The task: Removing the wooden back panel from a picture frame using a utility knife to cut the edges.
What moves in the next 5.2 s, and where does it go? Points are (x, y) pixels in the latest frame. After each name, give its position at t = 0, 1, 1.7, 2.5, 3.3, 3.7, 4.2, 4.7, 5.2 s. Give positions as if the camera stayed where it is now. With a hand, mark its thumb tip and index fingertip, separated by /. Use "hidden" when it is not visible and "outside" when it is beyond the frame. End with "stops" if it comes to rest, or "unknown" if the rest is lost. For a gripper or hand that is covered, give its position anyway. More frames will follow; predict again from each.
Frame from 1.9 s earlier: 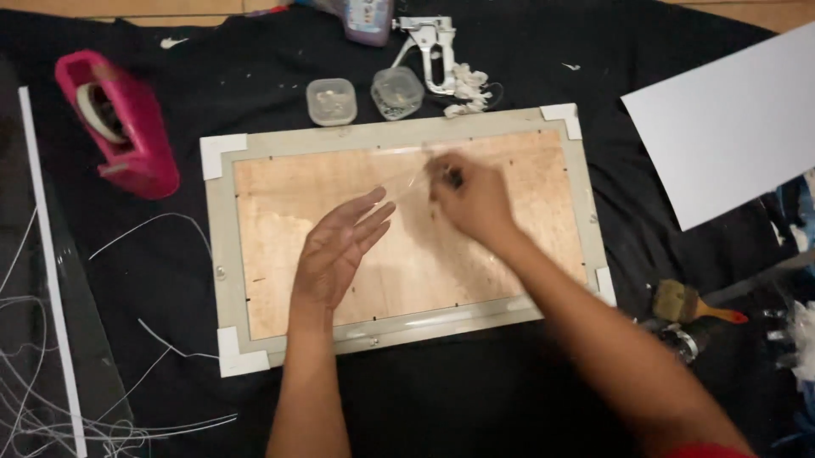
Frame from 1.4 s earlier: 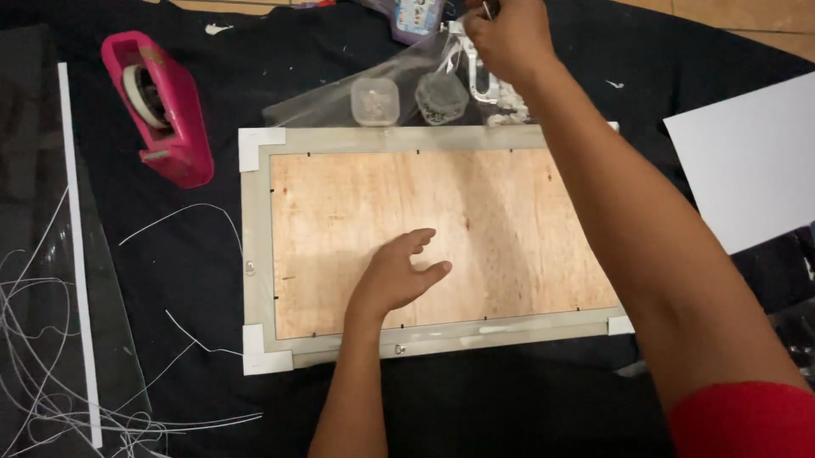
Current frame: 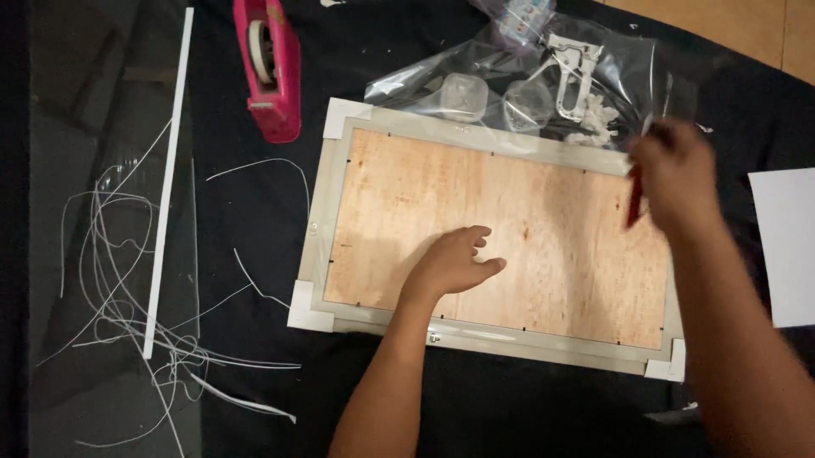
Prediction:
red utility knife: (635, 188) (531, 245) (488, 170) (575, 235) (589, 185) (586, 184) (591, 187) (653, 200) (651, 186)
clear plastic film: (535, 83) (516, 85) stops
left hand: (498, 265)/(483, 235) (503, 246)/(471, 197) (504, 253)/(470, 192) (509, 241)/(477, 192) (562, 262)/(542, 201) stops
right hand: (641, 138)/(651, 129) (533, 251)/(544, 234) (492, 172)/(494, 159) (568, 245)/(577, 224) (583, 194)/(595, 175) (578, 192)/(591, 176) (595, 177)/(590, 173) (642, 204)/(655, 190) (649, 196)/(656, 183)

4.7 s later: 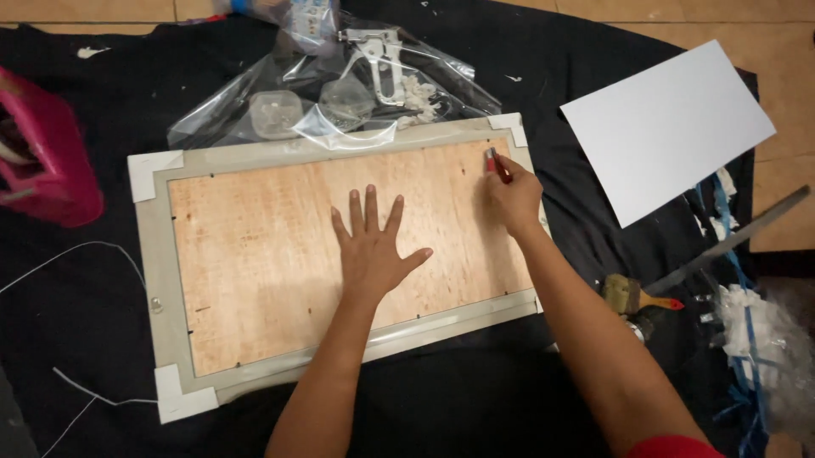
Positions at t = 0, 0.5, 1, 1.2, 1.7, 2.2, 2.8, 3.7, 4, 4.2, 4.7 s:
red utility knife: (498, 168) (495, 154) (516, 156) (500, 153) (359, 225) (221, 202) (225, 204) (193, 224) (180, 224) (175, 228) (241, 304)
left hand: (431, 252)/(398, 201) (431, 252)/(398, 201) (429, 249)/(397, 200) (429, 252)/(397, 200) (293, 259)/(229, 218) (254, 298)/(186, 256) (252, 299)/(192, 259) (195, 282)/(126, 268) (192, 284)/(125, 270) (190, 285)/(124, 271) (180, 299)/(131, 281)
right hand: (490, 175)/(497, 158) (496, 164)/(499, 149) (505, 143)/(507, 153) (499, 159)/(501, 158) (353, 242)/(362, 218) (219, 222)/(229, 193) (205, 190)/(206, 194) (211, 239)/(194, 213) (195, 235)/(187, 216) (189, 236)/(181, 218) (246, 319)/(244, 292)

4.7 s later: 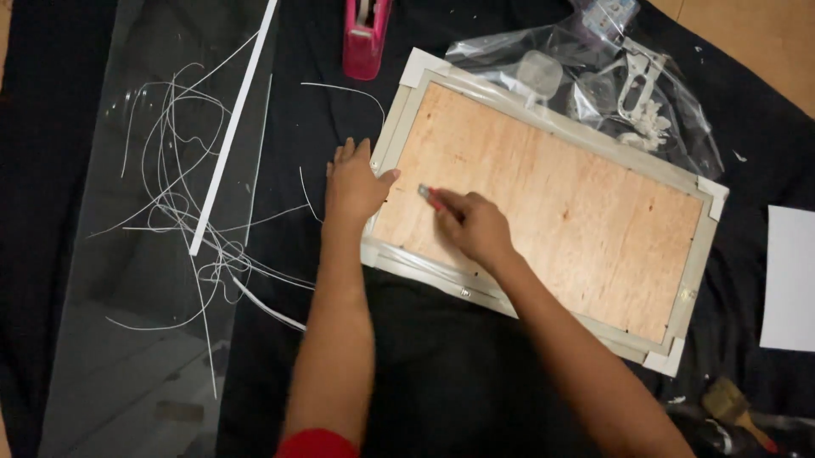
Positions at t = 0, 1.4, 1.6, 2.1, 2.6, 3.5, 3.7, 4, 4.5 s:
red utility knife: (438, 204) (429, 233) (427, 237) (423, 240) (458, 230) (510, 259) (509, 260) (516, 267) (629, 302)
left hand: (396, 174)/(366, 141) (395, 228)/(356, 177) (395, 228)/(358, 176) (396, 228)/(360, 177) (397, 228)/(361, 178) (497, 245)/(481, 176) (499, 244)/(480, 175) (500, 246)/(481, 177) (591, 272)/(591, 205)
right hand: (440, 216)/(440, 196) (441, 237)/(438, 230) (439, 238)/(436, 231) (430, 239)/(429, 235) (468, 236)/(464, 231) (508, 260)/(515, 254) (515, 262)/(516, 255) (525, 266)/(531, 256) (621, 302)/(635, 301)

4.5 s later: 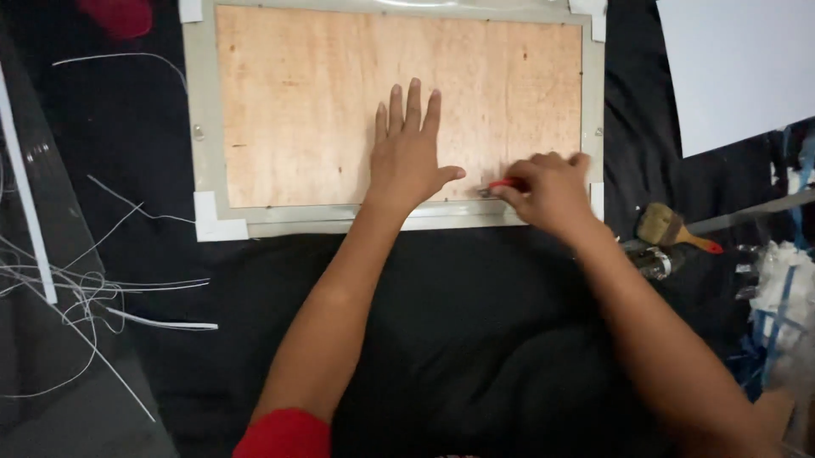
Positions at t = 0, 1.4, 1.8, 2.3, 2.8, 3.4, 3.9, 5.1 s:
red utility knife: (503, 186) (517, 162) (560, 182) (554, 178) (564, 177) (702, 91) (545, 200) (606, 172)
left hand: (459, 168)/(429, 91) (476, 193)/(455, 115) (501, 238)/(513, 168) (498, 229)/(506, 168) (499, 230)/(505, 168) (497, 230)/(509, 168) (501, 239)/(504, 164) (503, 236)/(504, 162)
right hand: (494, 190)/(510, 182) (513, 173)/(522, 161) (558, 186)/(570, 173) (548, 189)/(554, 172) (549, 188)/(560, 174) (691, 96)/(681, 93) (567, 183)/(552, 191) (581, 167)/(593, 177)

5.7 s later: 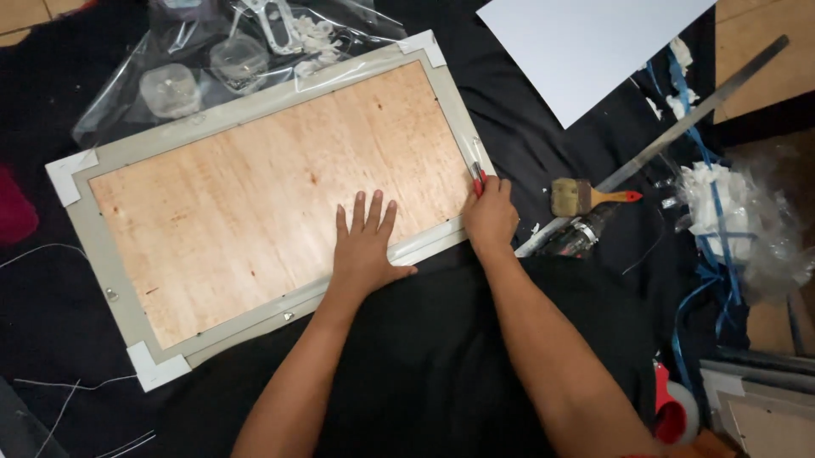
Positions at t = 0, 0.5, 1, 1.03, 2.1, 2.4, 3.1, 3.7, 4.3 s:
red utility knife: (479, 182) (481, 172) (409, 136) (408, 134) (442, 103) (445, 87) (459, 84) (390, 275) (408, 277)
left hand: (415, 273)/(393, 203) (416, 264)/(387, 200) (397, 232)/(359, 181) (397, 232)/(359, 180) (397, 226)/(359, 172) (392, 225)/(358, 169) (389, 223)/(357, 169) (310, 197)/(276, 170) (128, 240)/(92, 244)
right hand: (473, 193)/(484, 187) (468, 180)/(483, 178) (419, 114)/(420, 124) (418, 111)/(419, 122) (422, 75)/(432, 87) (433, 88)/(449, 91) (445, 92)/(456, 88) (375, 295)/(374, 271) (417, 205)/(436, 183)

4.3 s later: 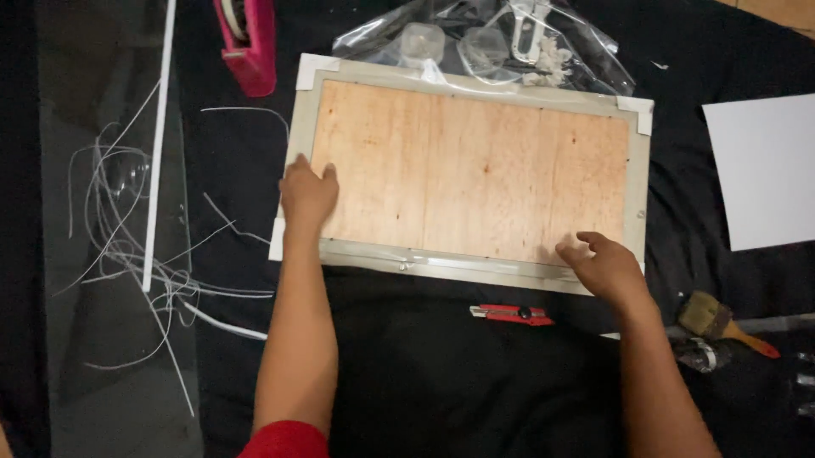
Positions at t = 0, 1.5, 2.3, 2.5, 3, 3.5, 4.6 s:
plywood back panel: (471, 178) (467, 171) (462, 176) (465, 171) (464, 164) (461, 161) (470, 151)
left hand: (332, 166)/(303, 157) (316, 141)/(314, 151) (313, 144)/(311, 156) (316, 140)/(314, 153) (309, 132)/(313, 153) (307, 126)/(309, 150) (316, 125)/(316, 148)
right hand: (562, 249)/(582, 239) (578, 234)/(595, 235) (585, 236)/(606, 235) (564, 251)/(568, 247) (618, 232)/(621, 234) (613, 250)/(622, 263) (607, 225)/(627, 239)

